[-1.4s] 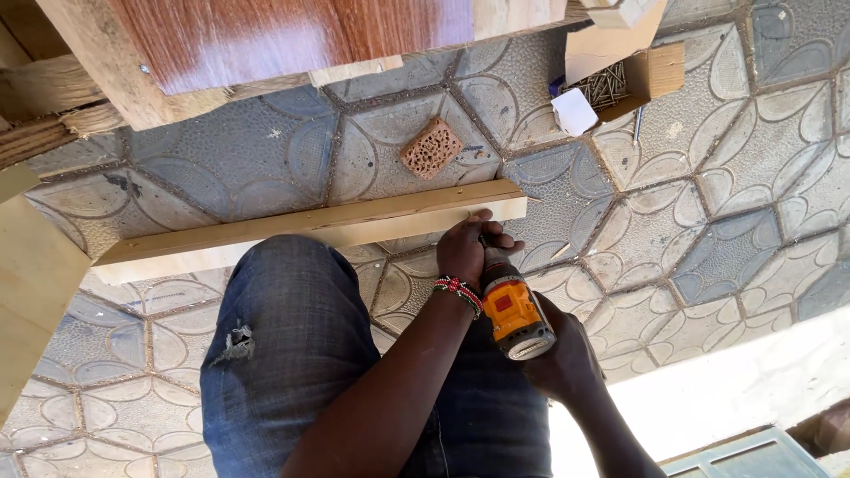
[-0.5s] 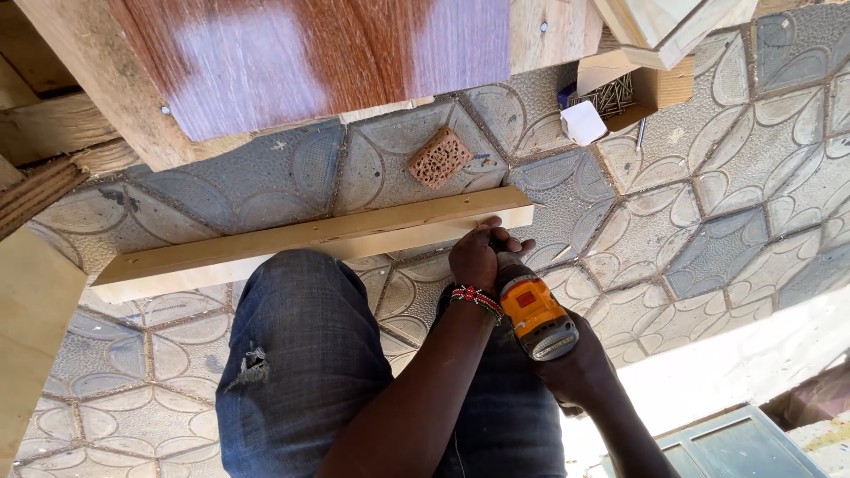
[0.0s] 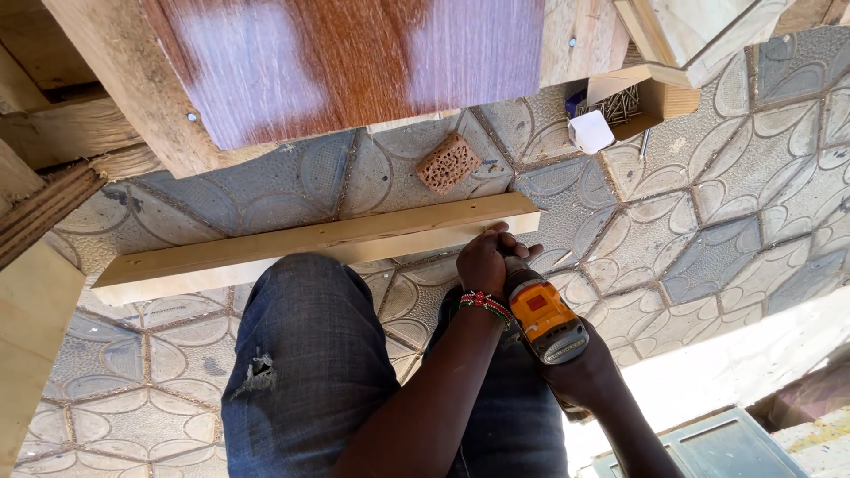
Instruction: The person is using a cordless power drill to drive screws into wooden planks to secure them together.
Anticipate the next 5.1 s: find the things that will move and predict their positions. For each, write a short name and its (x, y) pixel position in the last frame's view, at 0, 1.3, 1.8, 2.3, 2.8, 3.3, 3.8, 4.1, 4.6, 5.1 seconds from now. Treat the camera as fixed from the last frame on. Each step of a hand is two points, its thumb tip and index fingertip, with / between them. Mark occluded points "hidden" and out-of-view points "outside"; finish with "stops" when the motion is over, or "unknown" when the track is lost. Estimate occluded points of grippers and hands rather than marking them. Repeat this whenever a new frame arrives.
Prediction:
orange cordless drill: (543, 313) (519, 309) (523, 310) (525, 308) (525, 310) (523, 310) (522, 308) (520, 309) (519, 305) (516, 300)
left hand: (498, 235)/(506, 227) (460, 212)/(465, 228) (462, 208)/(452, 229) (456, 208)/(454, 226) (459, 239)/(460, 211) (457, 213)/(458, 229) (461, 207)/(464, 229) (464, 208)/(468, 233) (459, 209)/(462, 230) (459, 205)/(452, 225)
right hand: (536, 357)/(534, 339) (523, 349)/(516, 319) (517, 349)/(522, 331) (519, 349)/(521, 331) (519, 347)/(522, 333) (517, 347)/(523, 334) (520, 346)/(520, 331) (520, 342)/(521, 328) (516, 342)/(517, 326) (521, 337)/(517, 323)

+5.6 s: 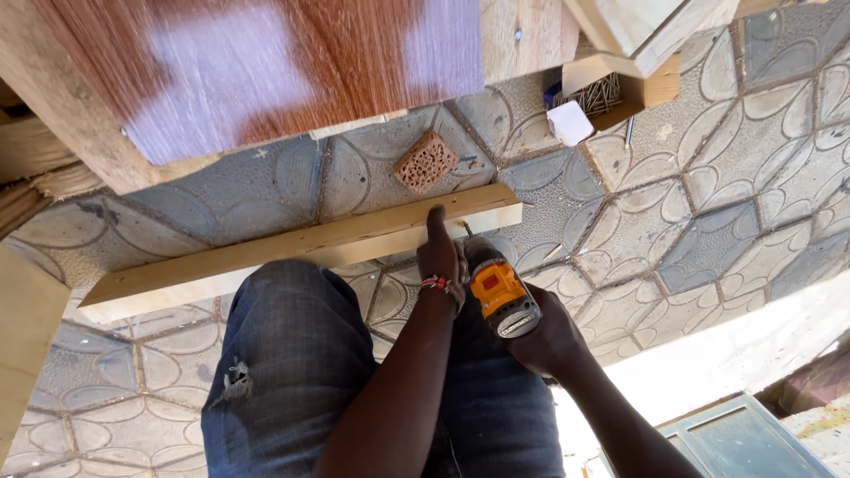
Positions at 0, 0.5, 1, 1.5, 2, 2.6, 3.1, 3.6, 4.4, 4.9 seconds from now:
orange cordless drill: (499, 292) (503, 276) (500, 264) (502, 261) (506, 272) (569, 349) (573, 331) (563, 268) (574, 274) (574, 274)
long pale joined wooden plank: (305, 248) (329, 237) (329, 237) (329, 237) (329, 237) (329, 237) (329, 237) (329, 237) (373, 223) (444, 215)
left hand: (443, 205)/(466, 252) (527, 263)/(553, 266) (524, 252)/(545, 265) (525, 249)/(542, 266) (532, 255)/(556, 271) (542, 198)/(544, 180) (557, 196)/(556, 200) (208, 244)/(234, 256) outside outside
right hand: (494, 334)/(501, 301) (506, 322)/(502, 299) (505, 320)/(503, 290) (504, 313)/(502, 275) (495, 308)/(491, 260) (519, 359)/(522, 305) (536, 347)/(537, 328) (532, 287)/(561, 268) (437, 236)/(414, 202) (505, 226)/(481, 197)

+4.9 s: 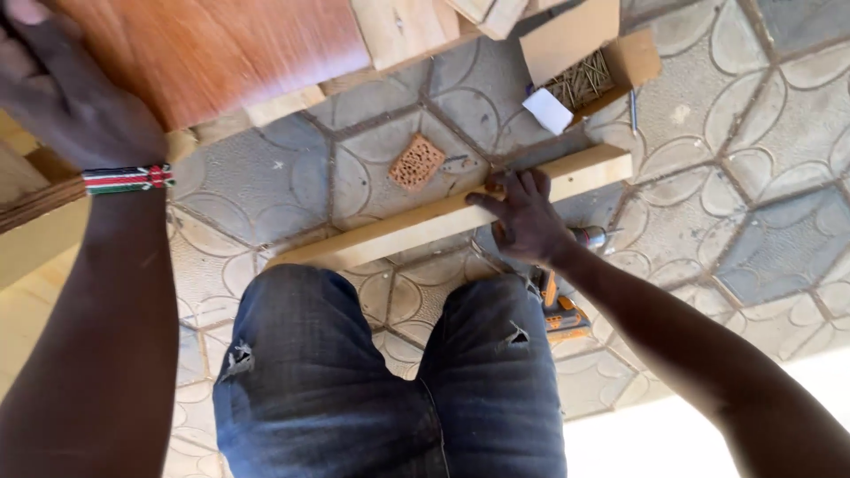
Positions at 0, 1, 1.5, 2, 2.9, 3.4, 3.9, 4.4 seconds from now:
orange cordless drill: (563, 285) (563, 285) (563, 285) (563, 285) (563, 285) (556, 253) (577, 317) (528, 339)
right hand: (500, 223)/(469, 194) (357, 242)/(348, 236) (364, 240)/(351, 234) (369, 246)/(352, 233) (403, 254)/(392, 222) (531, 266)/(580, 257) (548, 323)/(573, 297) (524, 347)/(545, 312)

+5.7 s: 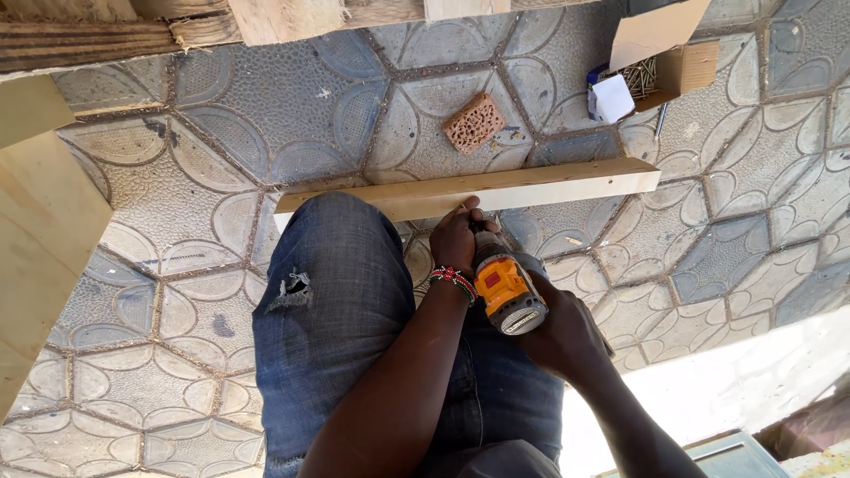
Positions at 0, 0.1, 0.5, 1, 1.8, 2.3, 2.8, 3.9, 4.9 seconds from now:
orange cordless drill: (506, 288) (507, 287) (503, 288) (505, 288) (506, 280) (503, 281) (498, 275) (493, 246) (492, 240)
left hand: (469, 211)/(477, 200) (470, 211)/(479, 201) (470, 210)/(480, 203) (472, 212)/(482, 205) (471, 212)/(481, 205) (471, 213)/(479, 206) (469, 212)/(480, 207) (521, 225)/(540, 235) (515, 216)/(532, 233)
right hand: (511, 318)/(510, 268) (510, 315)/(510, 267) (499, 324)/(495, 279) (510, 325)/(506, 303) (491, 320)/(510, 304) (498, 316)/(502, 304) (497, 305)/(496, 295) (501, 285)/(494, 279) (493, 284)/(490, 275)

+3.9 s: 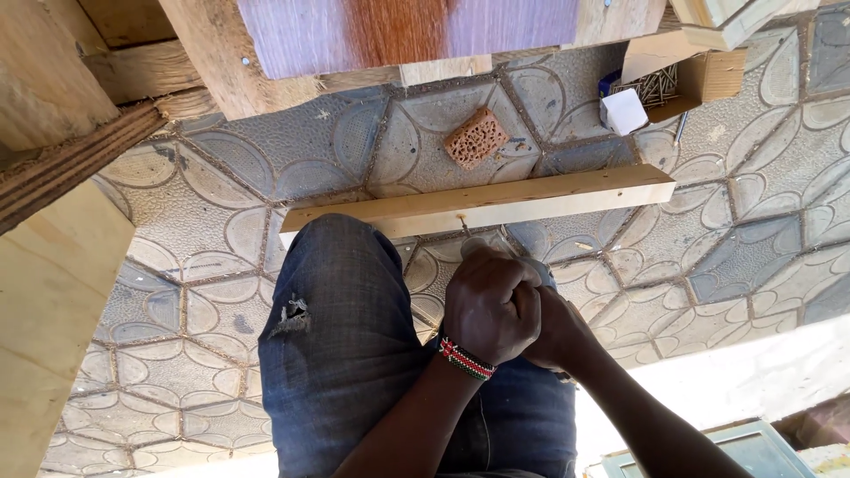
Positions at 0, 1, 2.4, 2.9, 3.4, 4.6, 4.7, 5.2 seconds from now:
orange cordless drill: (494, 281) (494, 274) (491, 267) (489, 263) (488, 258) (517, 309) (542, 308) (596, 295)
long pale joined wooden plank: (478, 206) (478, 206) (478, 206) (478, 206) (478, 206) (498, 176) (492, 169) (477, 151)
left hand: (518, 273)/(538, 283) (513, 263)/(530, 279) (508, 255)/(528, 273) (505, 254)/(526, 269) (508, 242)/(529, 256) (446, 218)/(437, 203) (472, 222)/(434, 192) (430, 148)/(421, 150)
right hand: (504, 313)/(498, 303) (496, 310)/(495, 297) (478, 306)/(483, 287) (466, 303)/(473, 282) (469, 300)/(478, 278) (538, 338)/(520, 280) (553, 339)/(547, 276) (584, 310)/(603, 293)

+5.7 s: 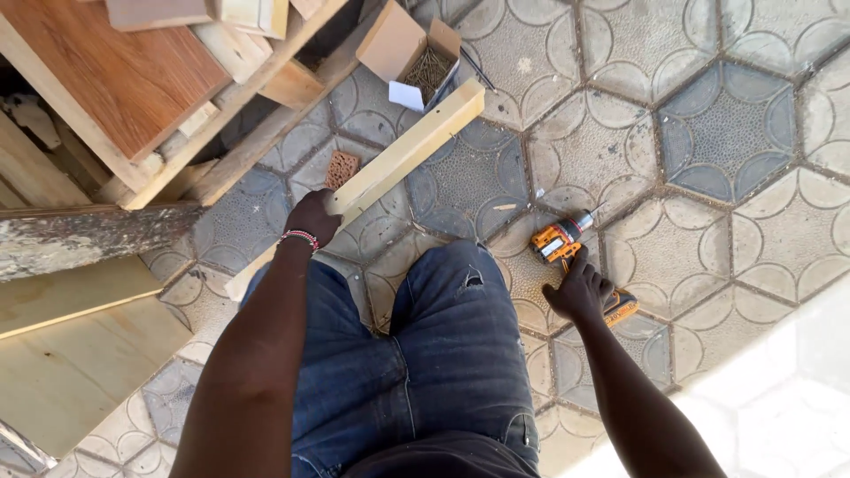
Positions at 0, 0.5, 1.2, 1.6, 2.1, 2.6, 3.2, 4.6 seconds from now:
orange cordless drill: (564, 250) (570, 258) (570, 258) (570, 258) (570, 258) (570, 258) (570, 258) (517, 256)
long pale joined wooden plank: (361, 189) (321, 230) (335, 278) (366, 266) (400, 165) outside outside outside
left hand: (341, 215)/(333, 194) (319, 217)/(312, 207) (291, 285)/(303, 266) (256, 280)/(240, 310) (305, 319)/(264, 257) (247, 45)/(211, 43) outside (254, 144)/(143, 94)
right hand: (542, 286)/(584, 248) (541, 278)/(582, 248) (392, 232)/(394, 215) (406, 210)/(408, 219) (430, 116)/(443, 130) (317, 117)/(327, 100) (471, 256)/(471, 255) (504, 270)/(526, 265)

